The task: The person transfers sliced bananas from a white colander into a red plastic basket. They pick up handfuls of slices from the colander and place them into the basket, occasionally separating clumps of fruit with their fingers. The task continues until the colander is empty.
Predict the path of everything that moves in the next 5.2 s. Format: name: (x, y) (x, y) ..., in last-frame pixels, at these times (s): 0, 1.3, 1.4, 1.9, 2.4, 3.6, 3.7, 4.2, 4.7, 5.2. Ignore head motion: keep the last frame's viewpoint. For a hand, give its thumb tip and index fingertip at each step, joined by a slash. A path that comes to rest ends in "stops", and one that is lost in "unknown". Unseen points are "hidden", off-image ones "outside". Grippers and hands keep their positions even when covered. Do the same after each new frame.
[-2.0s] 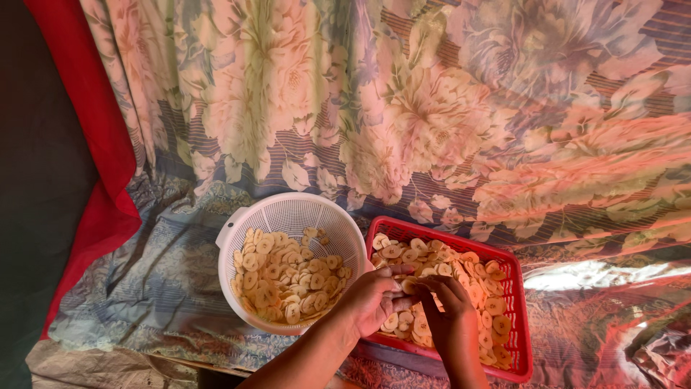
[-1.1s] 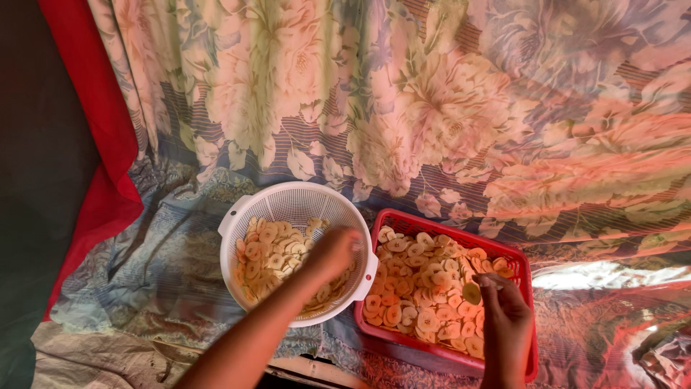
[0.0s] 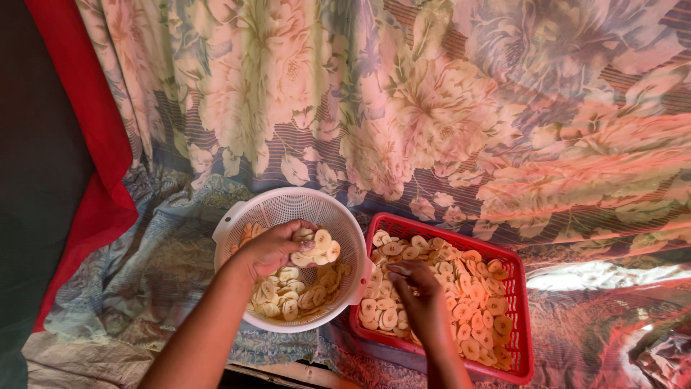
large handful of banana slices: (316, 247) (425, 281) (427, 282) (433, 293) (424, 289) (424, 275) (421, 276) (424, 282) (424, 286) (438, 280)
banana slice: hidden hidden hidden (468, 280) (497, 276) hidden hidden hidden hidden hidden
left hand: (313, 247)/(318, 235) (417, 283)/(422, 263) (418, 285)/(425, 265) (429, 297)/(439, 280) (423, 289)/(432, 269) (430, 291)/(433, 271) (431, 293)/(435, 274) (421, 282)/(422, 266) (428, 288)/(432, 269) (443, 284)/(445, 260)
right hand: (391, 275)/(388, 266) (457, 274)/(457, 263) (461, 275)/(460, 265) (484, 274)/(484, 269) (513, 280)/(512, 275) (450, 280)/(454, 267) (440, 283)/(443, 269) (465, 287)/(470, 282) (485, 279)/(490, 279) (492, 278)/(491, 272)

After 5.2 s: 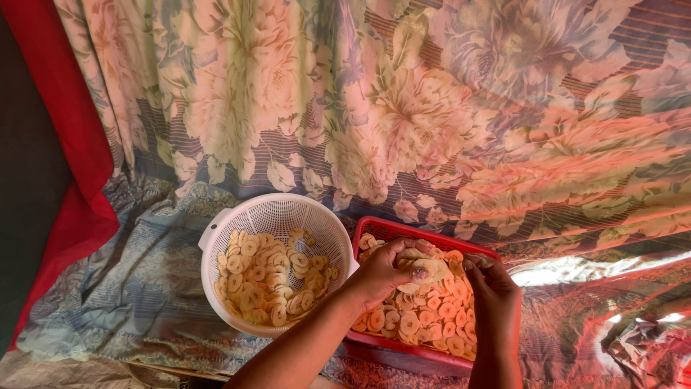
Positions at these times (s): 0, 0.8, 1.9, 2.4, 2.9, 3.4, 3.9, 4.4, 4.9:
large handful of banana slices: (419, 270) (411, 267) (408, 273) (411, 277) (407, 282) (390, 276) (394, 268) (392, 268) (396, 264)
left hand: (424, 274)/(425, 251) (408, 259)/(412, 250) (410, 267)/(410, 259) (415, 270)/(418, 264) (410, 290)/(410, 239) (389, 264)/(392, 250) (385, 283)/(388, 249) (392, 275)/(389, 241) (403, 273)/(394, 241)
right hand: (469, 266)/(468, 260) (432, 266)/(429, 259) (436, 266)/(434, 254) (430, 273)/(431, 260) (427, 267)/(426, 266) (455, 255)/(454, 249) (394, 293)/(401, 270) (442, 275)/(442, 261) (422, 284)/(426, 265)

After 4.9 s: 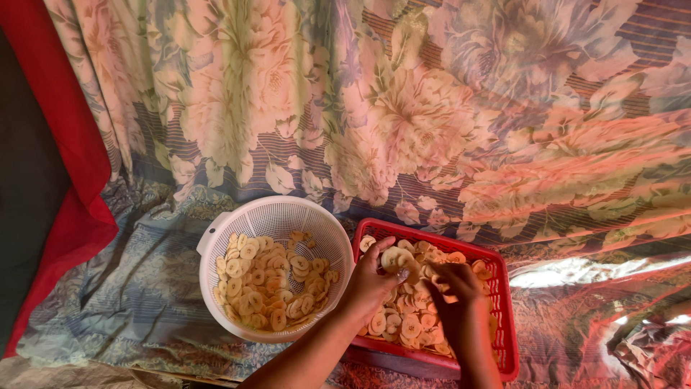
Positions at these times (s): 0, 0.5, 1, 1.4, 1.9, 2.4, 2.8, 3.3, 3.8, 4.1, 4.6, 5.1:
large handful of banana slices: (398, 264) (400, 266) (397, 261) (396, 266) (401, 264) (406, 258) (407, 265) (413, 279) (414, 276) (416, 276) (408, 268) (400, 263)
left hand: (405, 273)/(395, 241) (404, 283)/(405, 246) (399, 265)/(399, 251) (392, 264)/(398, 252) (393, 257)/(402, 248) (397, 265)/(412, 245) (399, 265)/(408, 251) (407, 279)/(419, 267) (405, 279)/(413, 262) (417, 291)/(420, 266) (405, 274)/(409, 256) (405, 261)/(408, 259)
right hand: (425, 284)/(428, 264) (423, 282)/(421, 270) (408, 292)/(413, 270) (462, 271)/(467, 262) (459, 265)/(455, 262) (413, 274)/(413, 258) (467, 262)/(466, 248) (429, 276)/(431, 265) (468, 261)/(467, 257) (427, 275)/(429, 270) (470, 265)/(472, 261) (500, 262)/(491, 262)

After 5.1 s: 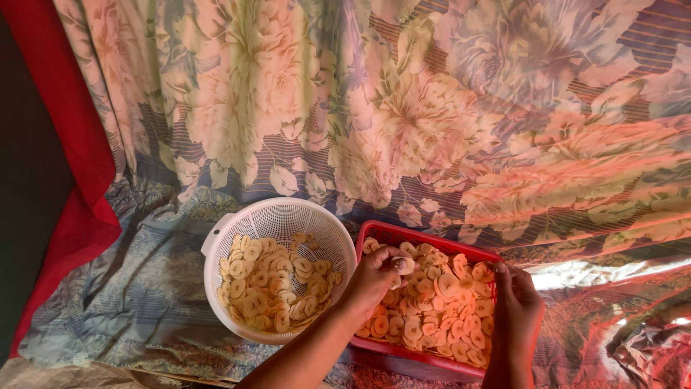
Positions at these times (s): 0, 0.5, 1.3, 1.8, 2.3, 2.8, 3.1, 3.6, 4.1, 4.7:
small clump of banana slices: hidden hidden hidden hidden (370, 263) (395, 269) (395, 265) (378, 259) (383, 259) hidden
left hand: (406, 264)/(410, 261) (409, 257)/(418, 248) (316, 263)/(320, 242) (295, 271)/(305, 261) (373, 268)/(381, 254) (390, 271)/(395, 258) (387, 276)/(395, 271) (388, 263)/(382, 227) (371, 221)/(381, 227) (322, 288)/(327, 271)
right hand: (502, 265)/(492, 266) (484, 279)/(474, 274) (425, 272)/(420, 269) (411, 278)/(407, 274) (386, 273)/(385, 260) (406, 281)/(404, 274) (413, 276)/(412, 269) (397, 259)/(395, 250) (390, 258)/(391, 248) (428, 253)/(426, 251)

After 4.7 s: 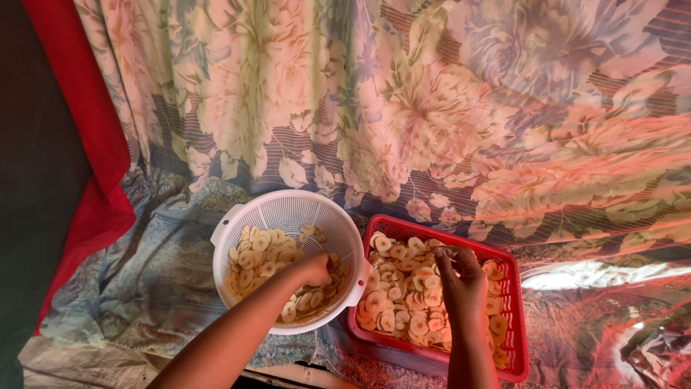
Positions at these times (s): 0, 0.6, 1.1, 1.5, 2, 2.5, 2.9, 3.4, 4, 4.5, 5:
handful of banana slices: hidden (324, 259) (379, 259) (387, 261) (391, 253) (398, 259) (388, 251) (384, 251) hidden hidden hidden
handful of banana slices: hidden hidden hidden hidden hidden hidden hidden hidden hidden (332, 282) (340, 245)
left hand: (330, 282)/(336, 266) (328, 243)/(333, 246) (377, 257)/(383, 245) (376, 255)/(382, 245) (380, 248)/(385, 241) (388, 251)/(392, 250) (380, 248)/(383, 249) (380, 252)/(384, 246) (335, 251)/(335, 242) (324, 291)/(334, 273) (340, 238)/(344, 233)
right hand: (438, 251)/(436, 249) (406, 262)/(403, 260) (383, 273)/(393, 252) (400, 275)/(405, 263) (412, 262)/(410, 252) (405, 268)/(413, 252) (424, 274)/(426, 269) (426, 252)/(421, 250) (428, 257)/(428, 258) (423, 268)/(423, 266) (388, 271)/(387, 260)

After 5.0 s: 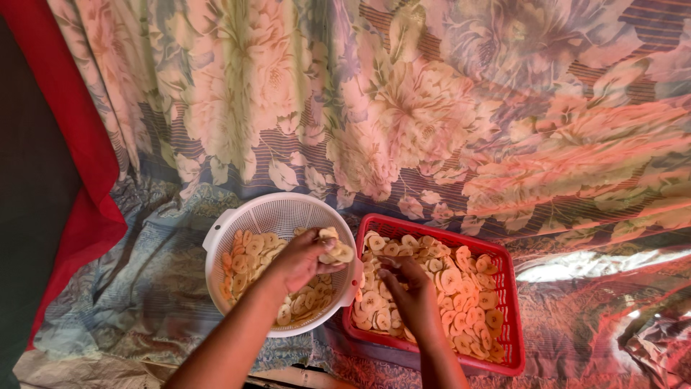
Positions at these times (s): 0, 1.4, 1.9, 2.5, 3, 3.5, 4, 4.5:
handful of banana slices: (334, 249) (368, 258) (374, 262) (377, 260) (381, 267) (389, 262) stops
left hand: (334, 242)/(338, 236) (378, 265)/(376, 251) (389, 273)/(383, 252) (390, 274)/(387, 254) (396, 281)/(393, 261) (404, 275)/(401, 258) (397, 280)/(400, 257) (394, 278)/(404, 256)
right hand: (382, 272)/(381, 262) (392, 277)/(396, 270) (411, 275)/(410, 274) (402, 281)/(403, 271) (427, 274)/(422, 265) (421, 280)/(420, 269) (412, 283)/(415, 267) (413, 277)/(420, 262)

